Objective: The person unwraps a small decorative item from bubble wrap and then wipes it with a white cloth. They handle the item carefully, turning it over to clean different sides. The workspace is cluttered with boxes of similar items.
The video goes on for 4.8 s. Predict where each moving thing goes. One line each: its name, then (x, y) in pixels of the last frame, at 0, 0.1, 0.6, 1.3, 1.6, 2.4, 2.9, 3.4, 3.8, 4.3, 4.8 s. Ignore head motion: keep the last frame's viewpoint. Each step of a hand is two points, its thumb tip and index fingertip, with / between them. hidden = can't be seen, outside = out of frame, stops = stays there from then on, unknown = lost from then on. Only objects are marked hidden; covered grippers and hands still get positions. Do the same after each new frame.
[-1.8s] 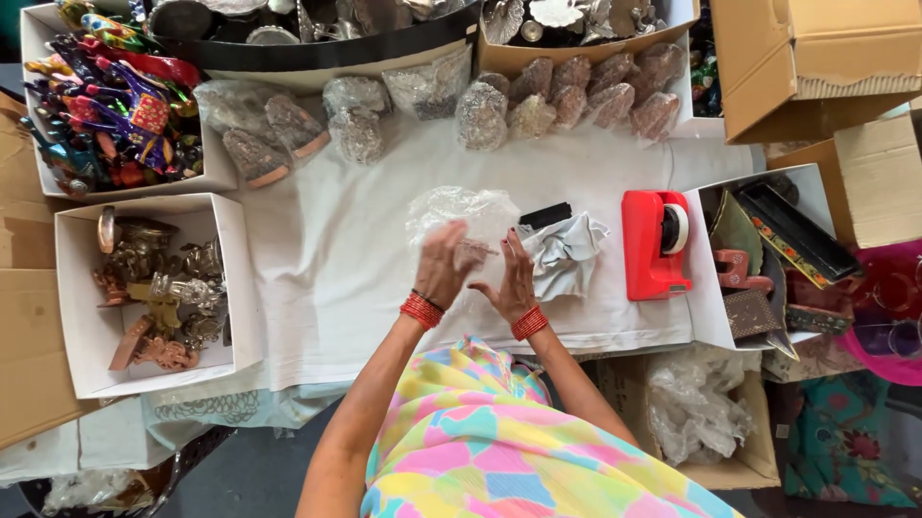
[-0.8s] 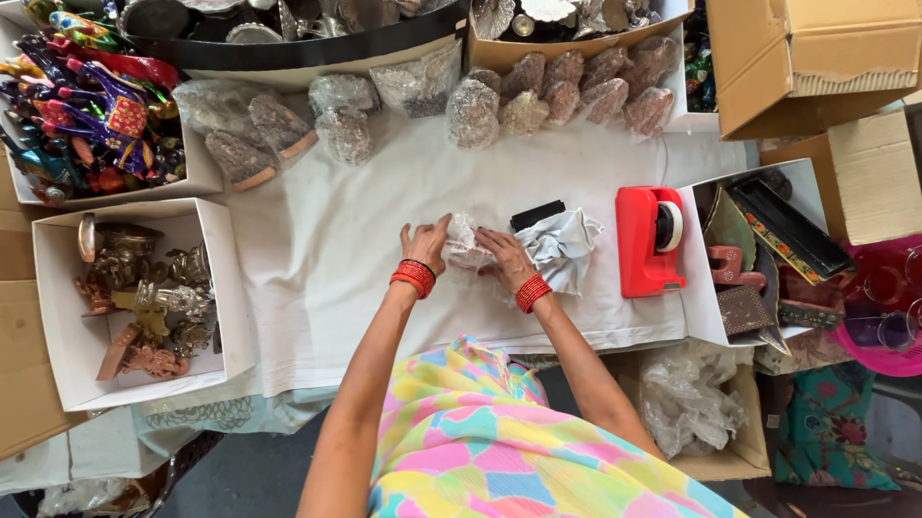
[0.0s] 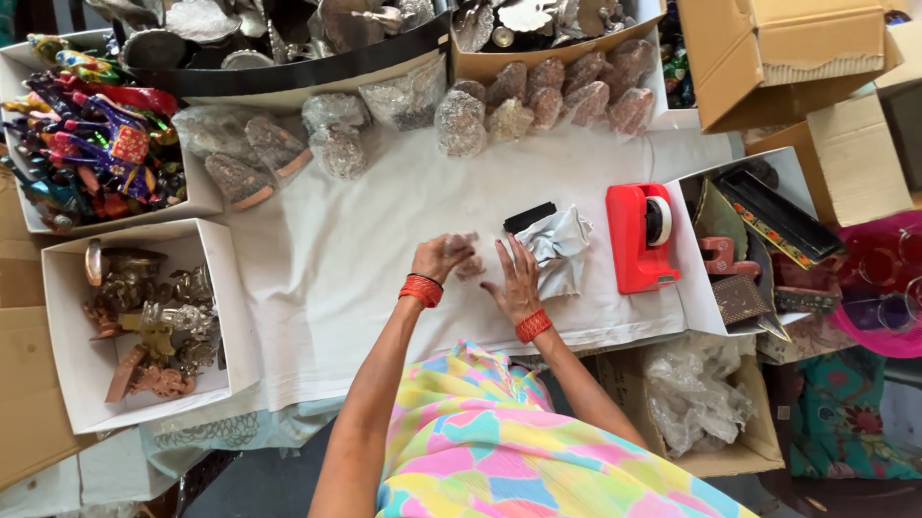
small copper figurine: (462, 256) (462, 246) (448, 241) (439, 268) (431, 277) (426, 304) (416, 290) (414, 279) (433, 295) (467, 284) (493, 286)
clear bubble wrap piece: (464, 255) (466, 251) (450, 227) (445, 249) (439, 267) (430, 310) (430, 295) (422, 292) (430, 296) (451, 299) (466, 289)
left hand: (471, 254)/(465, 243) (463, 244)/(461, 233) (447, 245)/(437, 227) (437, 274)/(414, 254) (440, 304)/(381, 263) (456, 355)/(435, 302) (404, 311)/(401, 269) (414, 295)/(396, 261) (452, 333)/(435, 285) (472, 383)/(403, 262) (443, 321)/(442, 290)
right hand: (482, 284)/(500, 240) (481, 287)/(513, 244) (486, 273)/(487, 261) (466, 275)/(469, 268) (446, 275)/(480, 263) (459, 314)/(456, 284) (458, 314)/(473, 296) (454, 324)/(450, 292) (466, 308)/(480, 298) (489, 319)/(488, 316) (508, 319)/(506, 323)

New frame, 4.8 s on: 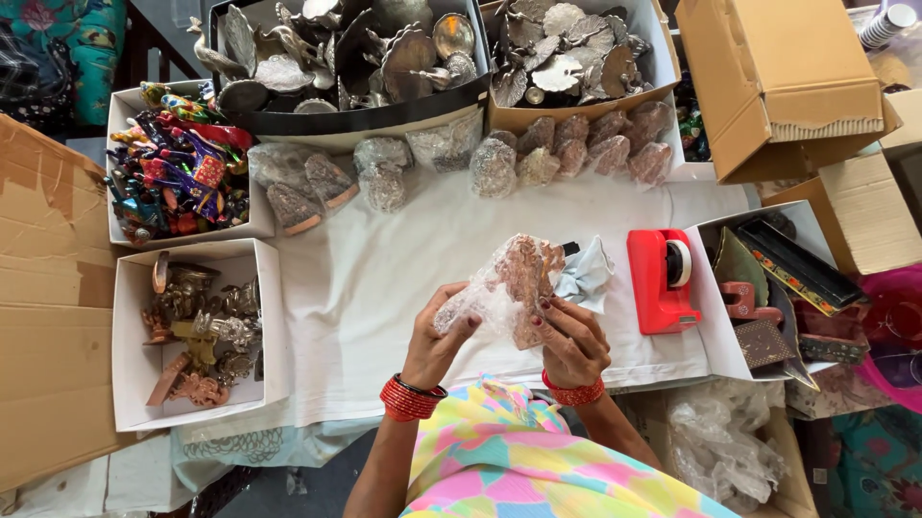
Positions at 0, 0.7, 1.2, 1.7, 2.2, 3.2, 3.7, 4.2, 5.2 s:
small copper figurine: (524, 285) (517, 277) (497, 275) (505, 274) (498, 271) (473, 270) (491, 270) (487, 273) (472, 290)
clear bubble wrap piece: (500, 289) (486, 285) (493, 281) (502, 277) (498, 276) (477, 276) (496, 274) (488, 278) (472, 293)
left hand: (477, 318)/(476, 293) (428, 291)/(435, 294) (480, 291)/(462, 280) (476, 307)/(485, 281) (514, 315)/(511, 282) (448, 290)/(490, 273) (479, 300)/(515, 278) (474, 300)/(502, 289) (512, 326)/(494, 281)
right hand: (538, 317)/(536, 318) (537, 318)/(533, 314) (522, 315)/(515, 315) (527, 314)/(521, 314) (518, 307)/(518, 306) (490, 339)/(520, 301) (514, 299)/(535, 299) (500, 307)/(503, 315) (533, 317)/(533, 294)

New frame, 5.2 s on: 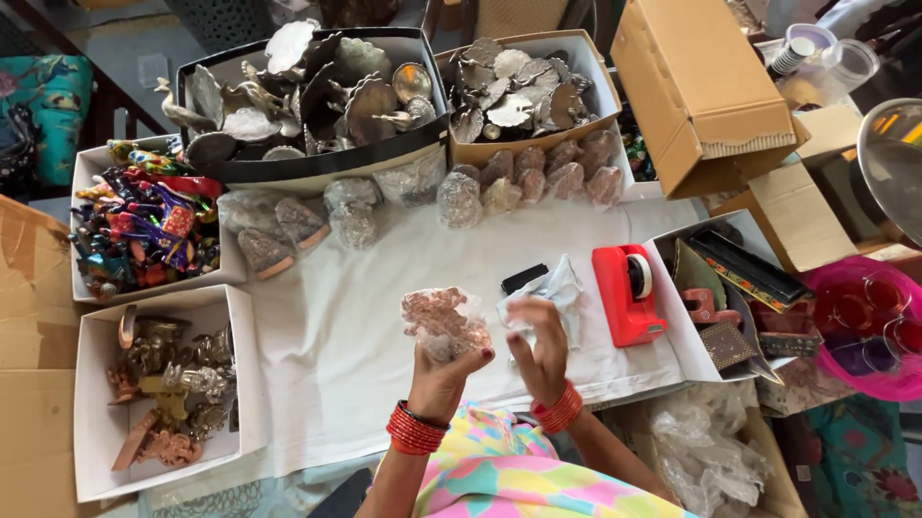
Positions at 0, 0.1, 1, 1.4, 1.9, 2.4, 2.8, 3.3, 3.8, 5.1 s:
small copper figurine: (445, 321) (455, 326) (445, 332) (452, 335) (451, 321) (444, 309) (431, 305) (449, 311) (454, 311) (465, 282)
clear bubble wrap piece: (445, 324) (455, 329) (451, 333) (458, 335) (453, 323) (446, 312) (431, 307) (449, 314) (454, 314) (465, 283)
left hand: (486, 352)/(466, 310) (493, 361)/(476, 314) (456, 376)/(466, 329) (457, 380)/(471, 334) (448, 362)/(470, 314) (444, 334)/(469, 309) (428, 321)/(455, 310) (459, 340)/(472, 333) (472, 329)/(483, 321) (472, 326)/(477, 303)
right hand: (505, 341)/(503, 319) (500, 320)/(501, 287) (509, 332)/(498, 308) (503, 340)/(495, 314) (498, 349)/(503, 342) (495, 351)/(490, 341) (482, 351)/(467, 329) (481, 342)/(490, 319) (489, 329)/(485, 327) (485, 321)/(489, 308)

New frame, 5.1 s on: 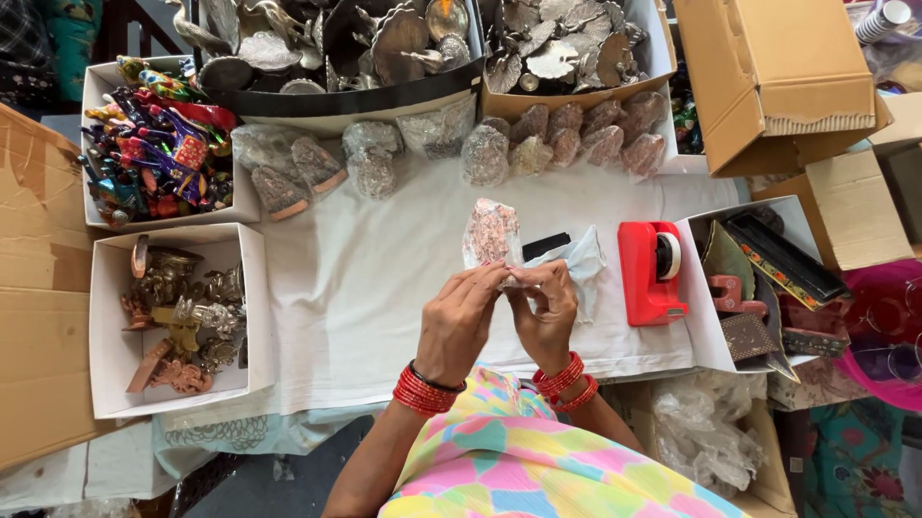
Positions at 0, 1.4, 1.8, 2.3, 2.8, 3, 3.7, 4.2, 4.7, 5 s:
small copper figurine: (491, 243) (489, 233) (467, 225) (456, 233) (459, 240) (459, 237) (485, 235) (483, 229) (486, 244) (490, 251)
clear bubble wrap piece: (491, 245) (489, 234) (470, 227) (462, 237) (460, 241) (459, 239) (488, 238) (485, 231) (487, 246) (491, 252)
left hand: (495, 291)/(503, 268) (474, 283)/(490, 258) (463, 282)/(490, 246) (446, 295)/(454, 282) (463, 302)/(450, 271) (460, 292)/(465, 259) (491, 297)/(512, 276) (480, 275)/(491, 255) (472, 293)/(492, 275) (473, 299)/(496, 280)
right hand: (507, 286)/(514, 272) (490, 282)/(490, 277) (488, 264)/(504, 265) (476, 319)/(524, 298) (472, 280)/(484, 274) (473, 281)/(480, 280) (508, 277)/(523, 283) (581, 280)/(582, 259) (683, 296)/(685, 290) (681, 293)/(677, 290)

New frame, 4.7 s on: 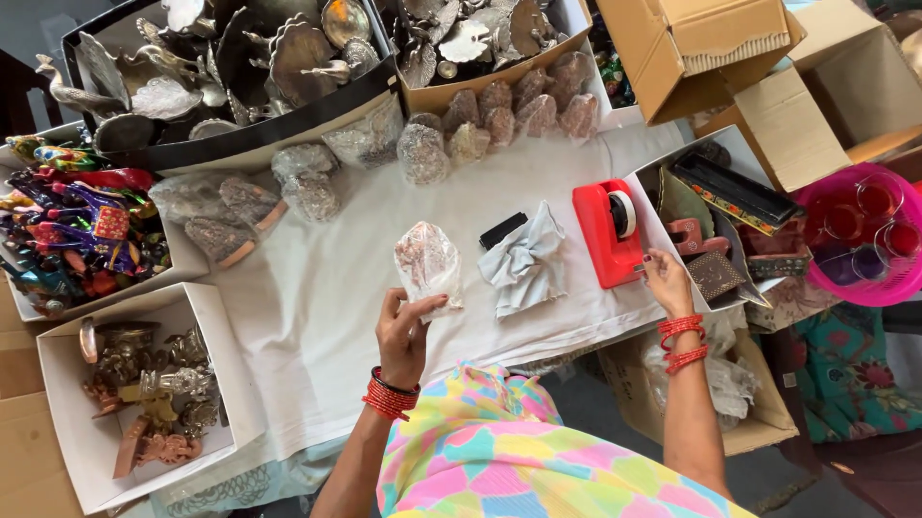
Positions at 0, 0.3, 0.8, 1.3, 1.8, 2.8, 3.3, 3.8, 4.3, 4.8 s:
small copper figurine: (426, 265) (433, 269) (434, 273) (434, 272) (419, 276) (416, 277) (433, 283) (436, 283) (448, 295) (420, 258)
clear bubble wrap piece: (428, 266) (435, 271) (435, 275) (435, 275) (421, 278) (420, 280) (435, 283) (437, 282) (448, 295) (420, 258)
left hand: (425, 316)/(438, 297) (428, 321)/(445, 299) (430, 324)/(449, 303) (425, 330)/(446, 310) (415, 337)/(438, 323) (425, 336)/(443, 317) (441, 338)/(461, 325) (441, 339)/(464, 327) (455, 341)/(461, 337) (419, 320)/(444, 306)
right hand: (646, 258)/(647, 251) (643, 255)/(640, 252) (653, 257)/(651, 257) (652, 269)/(647, 271) (650, 276)/(647, 278) (492, 336)/(491, 330) (466, 314)/(455, 307) (454, 314)/(444, 304) (461, 316)/(461, 209) (450, 288)/(419, 226)

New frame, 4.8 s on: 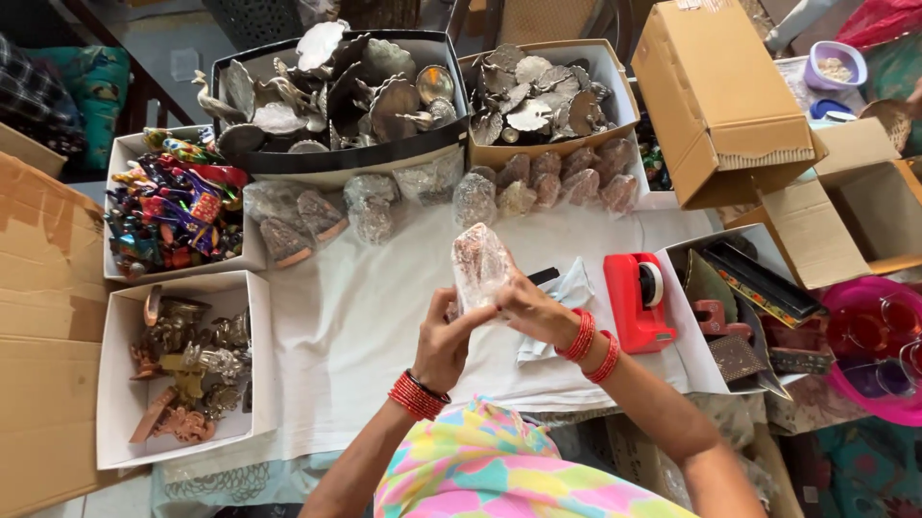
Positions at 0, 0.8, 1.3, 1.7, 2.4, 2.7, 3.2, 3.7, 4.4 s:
small copper figurine: (481, 269) (511, 293) (508, 297) (506, 306) (564, 220) (572, 214) (573, 197) (565, 201) (573, 214)
clear bubble wrap piece: (481, 269) (511, 293) (508, 297) (506, 306) (564, 220) (572, 214) (573, 197) (565, 201) (573, 214)
left hand: (470, 324)/(497, 310) (478, 301)/(496, 295) (493, 316)/(498, 315) (488, 324)/(475, 319) (542, 242)/(539, 234) (558, 231)/(556, 227) (561, 228)/(549, 211) (530, 255)/(534, 235) (355, 361)/(352, 347)
right hand: (507, 293)/(480, 248) (500, 319)/(476, 282) (494, 310)/(493, 296) (493, 316)/(493, 298) (554, 229)/(556, 216) (570, 227)/(570, 216) (570, 215)/(582, 196) (553, 212)/(576, 204) (598, 259)/(609, 245)

